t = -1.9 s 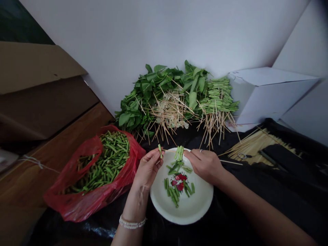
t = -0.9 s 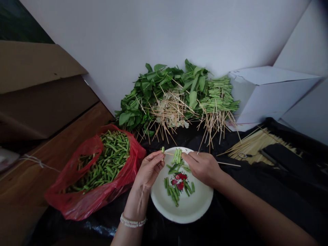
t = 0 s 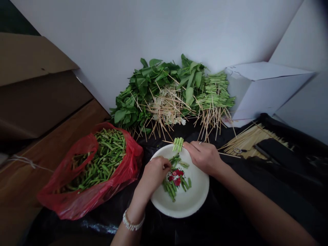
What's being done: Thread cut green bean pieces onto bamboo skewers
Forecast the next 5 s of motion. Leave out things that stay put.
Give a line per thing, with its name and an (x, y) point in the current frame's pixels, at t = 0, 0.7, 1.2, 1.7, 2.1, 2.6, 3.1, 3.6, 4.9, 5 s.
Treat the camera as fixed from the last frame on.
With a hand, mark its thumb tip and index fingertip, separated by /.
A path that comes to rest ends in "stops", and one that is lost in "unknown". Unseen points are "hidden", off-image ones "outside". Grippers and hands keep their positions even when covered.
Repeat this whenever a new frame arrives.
bamboo skewer with green bean pieces: (181, 145) (181, 145) (179, 150) (178, 151) (177, 153) (178, 150) (177, 150) (181, 144) (177, 151) (177, 151)
green bean piece: (175, 144) (174, 145) (172, 149) (171, 151) (170, 153) hidden hidden hidden hidden hidden
green bean piece: hidden (175, 160) (156, 147) (157, 147) (163, 151) (170, 150) (170, 150) (173, 143) (168, 151) (168, 151)
green bean piece: hidden hidden hidden hidden hidden hidden hidden (175, 163) (156, 149) (156, 150)
left hand: (168, 168)/(173, 168) (176, 166)/(180, 163) (156, 148)/(156, 144) (158, 150)/(158, 146) (163, 153)/(162, 149) (169, 165)/(171, 164) (171, 183)/(177, 184) (174, 167)/(175, 164) (156, 149)/(153, 140) (157, 150)/(153, 140)
right hand: (188, 149)/(183, 145) (188, 149)/(183, 146) (186, 153)/(181, 149) (185, 153)/(180, 150) (185, 155)/(179, 153) (185, 153)/(180, 150) (185, 153)/(181, 151) (188, 148)/(184, 145) (184, 154)/(179, 150) (184, 154)/(179, 150)

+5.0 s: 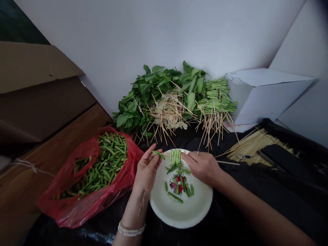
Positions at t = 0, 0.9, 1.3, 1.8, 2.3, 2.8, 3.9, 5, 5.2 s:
bamboo skewer with green bean pieces: (179, 156) (179, 157) (179, 158) (180, 153) (180, 153) (182, 150) (178, 157) (181, 150) (182, 150)
green bean piece: (159, 154) (160, 155) (163, 157) (171, 152) (171, 153) (172, 149) (168, 157) hidden hidden
green bean piece: (175, 197) (175, 197) (175, 197) (175, 197) (176, 193) (166, 155) (163, 155) (171, 148) (172, 148)
left hand: (160, 155)/(155, 145) (161, 157)/(157, 150) (164, 159)/(158, 148) (171, 180)/(177, 180) (173, 192)/(178, 195) (167, 162)/(166, 157) (164, 157)/(164, 155) (178, 181)/(181, 182) (176, 179)/(179, 178)
right hand: (187, 160)/(182, 156) (187, 160)/(182, 156) (188, 160)/(182, 158) (189, 156)/(185, 154) (189, 156)/(185, 154) (192, 154)/(186, 152) (188, 160)/(182, 158) (190, 154)/(187, 153) (191, 153)/(187, 151)

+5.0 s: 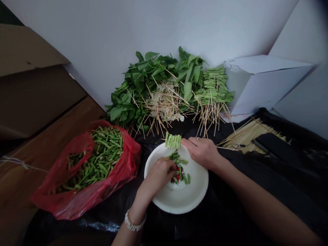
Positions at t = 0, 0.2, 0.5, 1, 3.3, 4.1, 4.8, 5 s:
bamboo skewer with green bean pieces: (177, 141) (178, 141) (177, 142) (174, 146) (219, 99) (220, 100) hidden hidden
green bean piece: hidden hidden (168, 155) (155, 143) hidden hidden hidden hidden
left hand: (174, 172)/(177, 173) (173, 170)/(176, 169) (168, 156)/(169, 152) (155, 146)/(154, 142) (191, 188)/(197, 179) (172, 167)/(176, 160) (83, 177)/(87, 172) (92, 186)/(89, 168)
right hand: (186, 145)/(183, 144) (187, 144)/(183, 143) (186, 145)/(182, 143) (185, 148)/(180, 146) (221, 113)/(215, 115) (223, 107)/(222, 106) (217, 116)/(216, 109) (214, 118)/(213, 111)

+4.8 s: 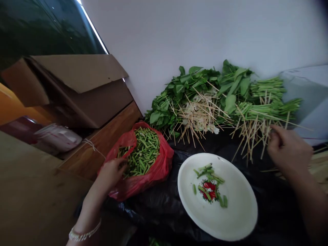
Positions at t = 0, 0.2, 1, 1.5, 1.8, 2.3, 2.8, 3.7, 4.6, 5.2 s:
handful of green bean pieces: hidden hidden (135, 165) (121, 155) (149, 164) (208, 181) (212, 190) stops
left hand: (129, 165)/(131, 162) (133, 174)/(131, 159) (134, 175)/(137, 160) (127, 152)/(128, 147) unknown
right hand: (272, 134)/(270, 125) (267, 136)/(265, 127) (264, 138)/(260, 131) (263, 139)/(259, 131) (264, 137)/(262, 131) (266, 136)/(260, 130) (263, 138)/(258, 132) (259, 140)/(255, 133) (255, 140)/(251, 134) (254, 141)/(250, 134)

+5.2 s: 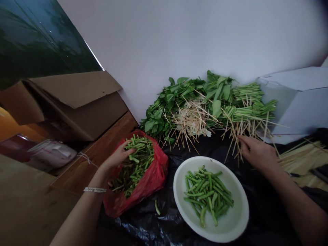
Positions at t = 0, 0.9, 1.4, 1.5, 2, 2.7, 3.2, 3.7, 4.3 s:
bamboo skewer: hidden hidden hidden hidden (260, 163) (222, 148) (226, 153) (223, 155) (226, 161)
handful of green bean pieces: (137, 152) (210, 186) hidden hidden hidden hidden hidden hidden hidden
left hand: (138, 148)/(137, 144) (207, 193)/(213, 174) (207, 193)/(210, 183) (205, 192)/(208, 182) (203, 201)/(208, 189) (208, 168)/(214, 169) (209, 167)/(214, 169) (196, 160)/(197, 155) (191, 156)/(193, 150)
right hand: (241, 141)/(237, 136) (248, 136)/(240, 131) outside outside (262, 166)/(259, 167) (234, 153)/(222, 143) (230, 157)/(222, 148) (229, 160)/(220, 152) (223, 163)/(214, 157)

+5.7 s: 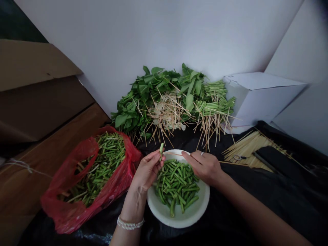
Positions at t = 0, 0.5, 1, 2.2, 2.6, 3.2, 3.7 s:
bamboo skewer: (197, 159) (205, 162) (200, 157) (199, 158) (199, 159) (200, 160) (201, 164)
green bean piece: (161, 150) (168, 154) (182, 153) (181, 153) (180, 153) (179, 155) (178, 159)
green bean piece: hidden hidden hidden (161, 150) (162, 150) (165, 152) (175, 158)
left hand: (162, 154)/(163, 150) (171, 158)/(171, 155) (163, 157)/(165, 157) (163, 153)/(162, 148) (163, 154)/(163, 148) (165, 156)/(163, 153) (176, 161)/(174, 159)

